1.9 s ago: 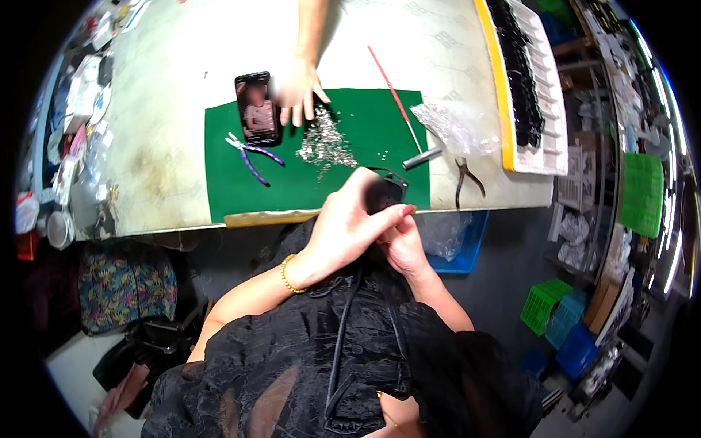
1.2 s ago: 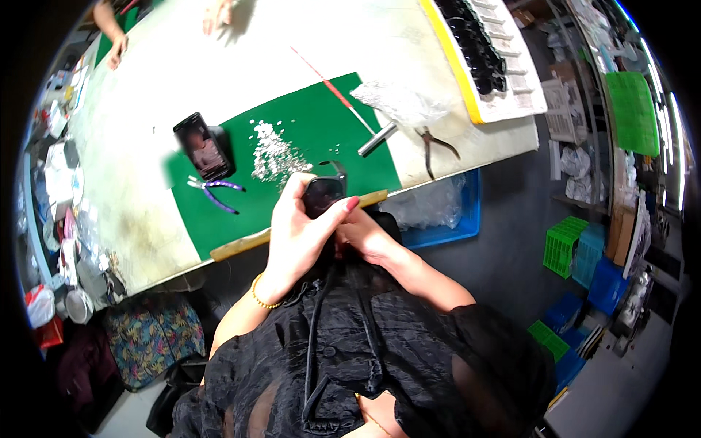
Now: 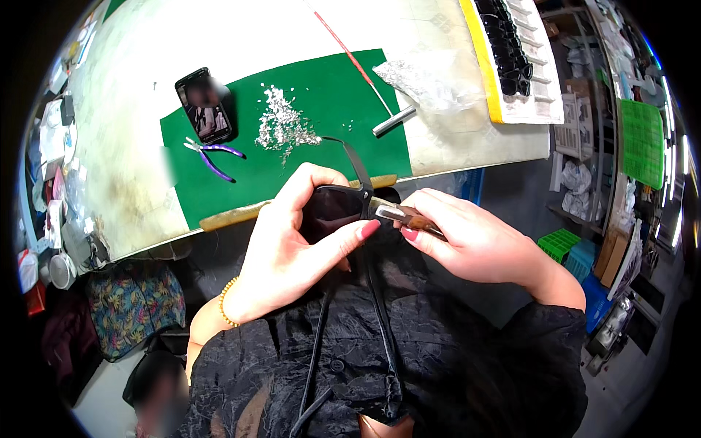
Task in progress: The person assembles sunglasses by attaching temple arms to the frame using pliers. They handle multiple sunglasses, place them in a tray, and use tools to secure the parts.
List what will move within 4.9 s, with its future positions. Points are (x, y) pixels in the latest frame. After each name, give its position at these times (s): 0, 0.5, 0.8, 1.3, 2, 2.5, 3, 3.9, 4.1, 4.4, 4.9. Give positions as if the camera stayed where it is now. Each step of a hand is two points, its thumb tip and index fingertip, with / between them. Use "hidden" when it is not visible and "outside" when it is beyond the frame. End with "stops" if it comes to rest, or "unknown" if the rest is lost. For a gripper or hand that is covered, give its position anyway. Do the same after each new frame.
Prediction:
black sunglasses: (337, 208) (328, 216) (329, 219) (328, 225) (307, 252) (243, 255) (266, 143) (252, 81) (246, 91) (266, 102) (304, 87)
brown-handled pliers: (407, 217) (390, 226) (391, 227) (391, 230) (362, 260) (321, 269) (415, 172) (356, 124) (343, 119) (347, 128) (412, 171)
left hand: (370, 231)/(346, 193) (354, 244)/(336, 207) (352, 248)/(339, 216) (348, 247)/(338, 222) (326, 278)/(312, 250) (240, 243)/(254, 243) (237, 102)/(256, 96) (275, 114)/(260, 80) (281, 138)/(249, 95) (305, 169)/(263, 97) (326, 197)/(292, 64)
right hand: (412, 236)/(409, 221) (393, 249)/(399, 231) (406, 241)/(400, 210) (401, 245)/(400, 218) (380, 262)/(375, 245) (315, 280)/(317, 278) (396, 177)/(388, 178) (353, 131)/(359, 131) (345, 131)/(355, 126) (350, 130)/(354, 127) (338, 164)/(349, 153)

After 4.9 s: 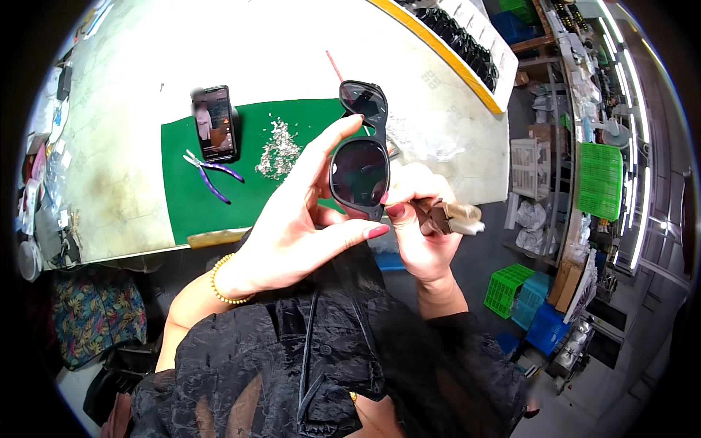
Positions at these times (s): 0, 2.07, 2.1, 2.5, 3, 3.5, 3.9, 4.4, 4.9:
black sunglasses: (364, 145) (399, 142) (399, 143) (402, 142) (403, 144) (386, 134) (383, 133) (379, 140) (344, 80)
brown-handled pliers: (440, 218) (490, 219) (490, 214) (486, 203) (485, 196) (420, 236) (416, 229) (411, 232) (410, 178)
left hand: (371, 229)/(356, 124) (401, 250)/(395, 126) (401, 249)/(395, 127) (403, 245)/(397, 124) (394, 243)/(395, 126) (382, 233)/(374, 112) (380, 231)/(375, 116) (379, 225)/(378, 125) (331, 131)/(329, 82)
right hand: (376, 206)/(389, 200) (415, 234)/(425, 212) (414, 233)/(424, 211) (418, 226)/(426, 200) (422, 217)/(424, 196) (407, 257)/(402, 254) (403, 251)/(410, 252) (397, 249)/(394, 264) (402, 188)/(405, 187)

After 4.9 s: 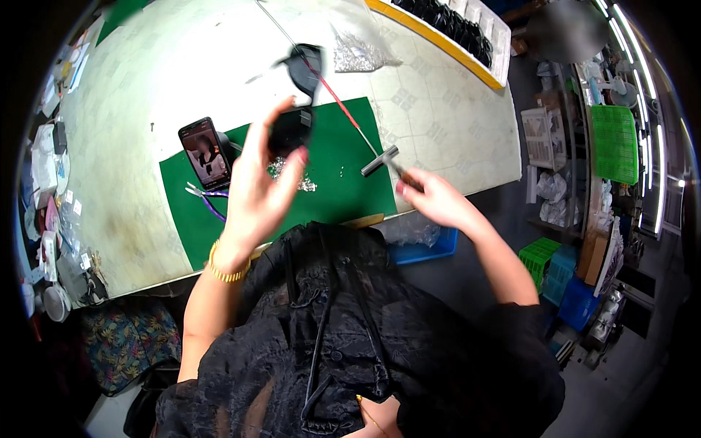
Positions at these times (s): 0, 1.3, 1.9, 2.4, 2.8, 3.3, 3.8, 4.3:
black sunglasses: (298, 101) hidden (267, 85) stops
brown-handled pliers: (404, 175) (384, 124) (383, 115) (383, 115) (378, 114) (387, 103) (410, 112) (458, 55)
clear plastic bag of metal parts: (361, 50) (344, 63) (345, 59) (350, 64) (342, 63) (359, 57) stops
white foam tray with yellow edge holding sunglasses: (447, 26) (447, 26) (447, 26) (447, 26) (447, 26) (447, 26) (447, 26) outside
metal T-shaped tool with thin red shaft: (346, 114) (362, 87) (356, 90) (359, 91) (354, 92) (349, 82) stops
left hand: (301, 153)/(288, 104) (326, 52)/(329, 48) (334, 55)/(330, 58) (353, 68)/(343, 65) (329, 49)/(322, 52) (348, 152)/(343, 154) (343, 154)/(336, 155) (408, 34)/(395, 35)
right hand: (397, 188)/(401, 185) (383, 129)/(390, 119) (381, 121)/(389, 109) (380, 121)/(388, 110) (377, 121)/(384, 109) (383, 110)/(389, 101) (401, 113)/(400, 112) (452, 59)/(462, 52)

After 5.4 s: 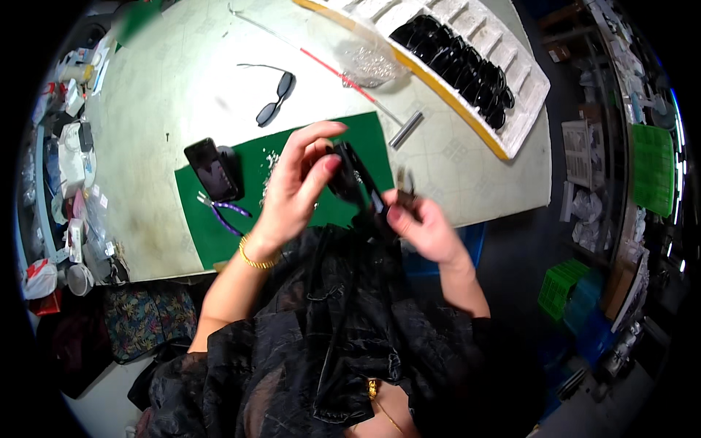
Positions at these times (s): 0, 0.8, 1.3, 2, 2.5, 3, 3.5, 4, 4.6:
brown-handled pliers: (406, 197) (338, 238) (355, 188) (355, 182) (345, 289) (337, 286) (331, 265) (317, 291) (324, 287)
black sunglasses: (356, 184) (279, 266) (238, 248) (253, 266) (262, 297) (262, 296) (242, 293) (247, 291) (261, 282)
left hand: (335, 161)/(340, 136) (234, 269)/(250, 261) (246, 250)/(258, 214) (266, 260)/(270, 235) (271, 308)/(271, 272) (276, 312)/(269, 278) (261, 306)/(253, 270) (262, 310)/(259, 276) (272, 301)/(266, 276)
right hand: (391, 210)/(379, 191) (326, 244)/(323, 241) (352, 194)/(360, 196) (340, 189)/(345, 191) (297, 253)/(298, 257) (287, 272)/(293, 261) (313, 281)/(313, 276) (301, 313)/(314, 299) (328, 302)/(326, 284)

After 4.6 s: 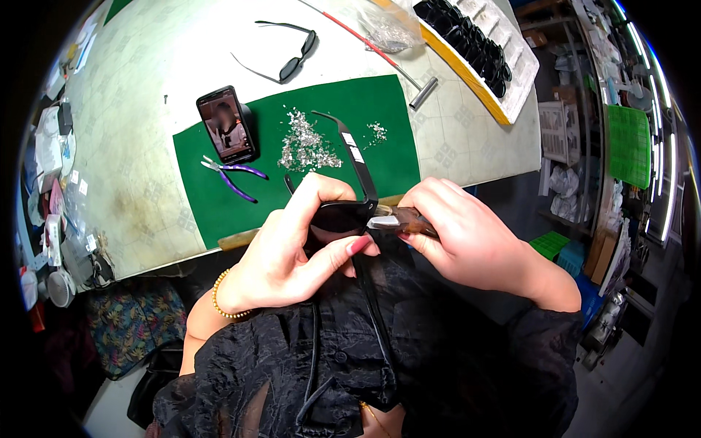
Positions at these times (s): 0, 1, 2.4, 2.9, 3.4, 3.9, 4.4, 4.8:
brown-handled pliers: (407, 220) (383, 191) (360, 138) (482, 173) (496, 209) (498, 190) (504, 167) (451, 212)
black sunglasses: (343, 217) (333, 189) (323, 198) (388, 111) (401, 120) (402, 119) (404, 116) (386, 107)
left hand: (360, 239)/(349, 208) (356, 203)/(341, 183) (345, 231)/(346, 193) (402, 209)/(379, 92) (399, 223)/(394, 105) (405, 224)/(401, 101) (406, 222)/(398, 99) (394, 217)/(375, 87)
right hand: (411, 237)/(412, 215) (396, 196)/(387, 169) (377, 143)/(371, 134) (413, 175)/(423, 167) (417, 202)/(423, 198) (418, 201)/(421, 197) (424, 207)/(432, 178) (430, 231)/(420, 222)

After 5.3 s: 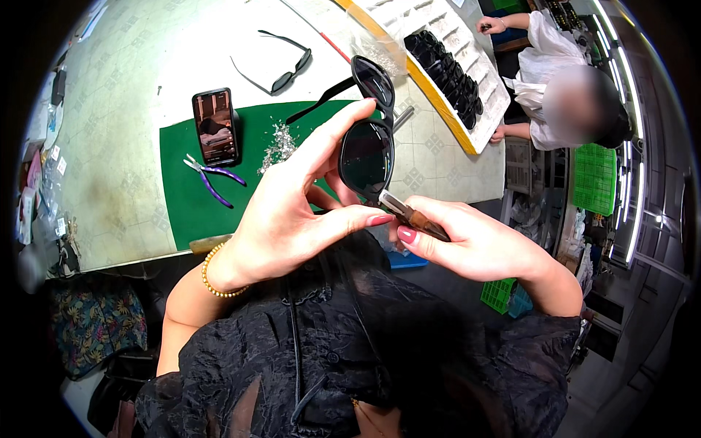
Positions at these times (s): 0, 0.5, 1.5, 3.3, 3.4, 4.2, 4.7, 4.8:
brown-handled pliers: (414, 218) (408, 219) (388, 202) (380, 170) (380, 169) (361, 170) (390, 216) (355, 222)
black sunglasses: (370, 126) (374, 137) (272, 32) hidden hidden (282, 70) stops
black sunglasses: hidden hidden hidden (410, 18) (412, 13) (327, 193) (331, 189) (322, 186)
left hand: (367, 220)/(362, 108) (376, 225)/(373, 121) (268, 64)/(272, 36) (416, 20)/(404, 13) (419, 18)/(407, 10) (334, 164)/(331, 159) (331, 145)/(346, 142) (313, 136)/(329, 133)
right hand: (401, 239)/(400, 236) (393, 242)/(408, 245) (376, 211)/(372, 216) (370, 171)/(364, 172) (371, 171)/(364, 171) (349, 184)/(334, 177) (373, 202)/(375, 187) (349, 221)/(346, 199)

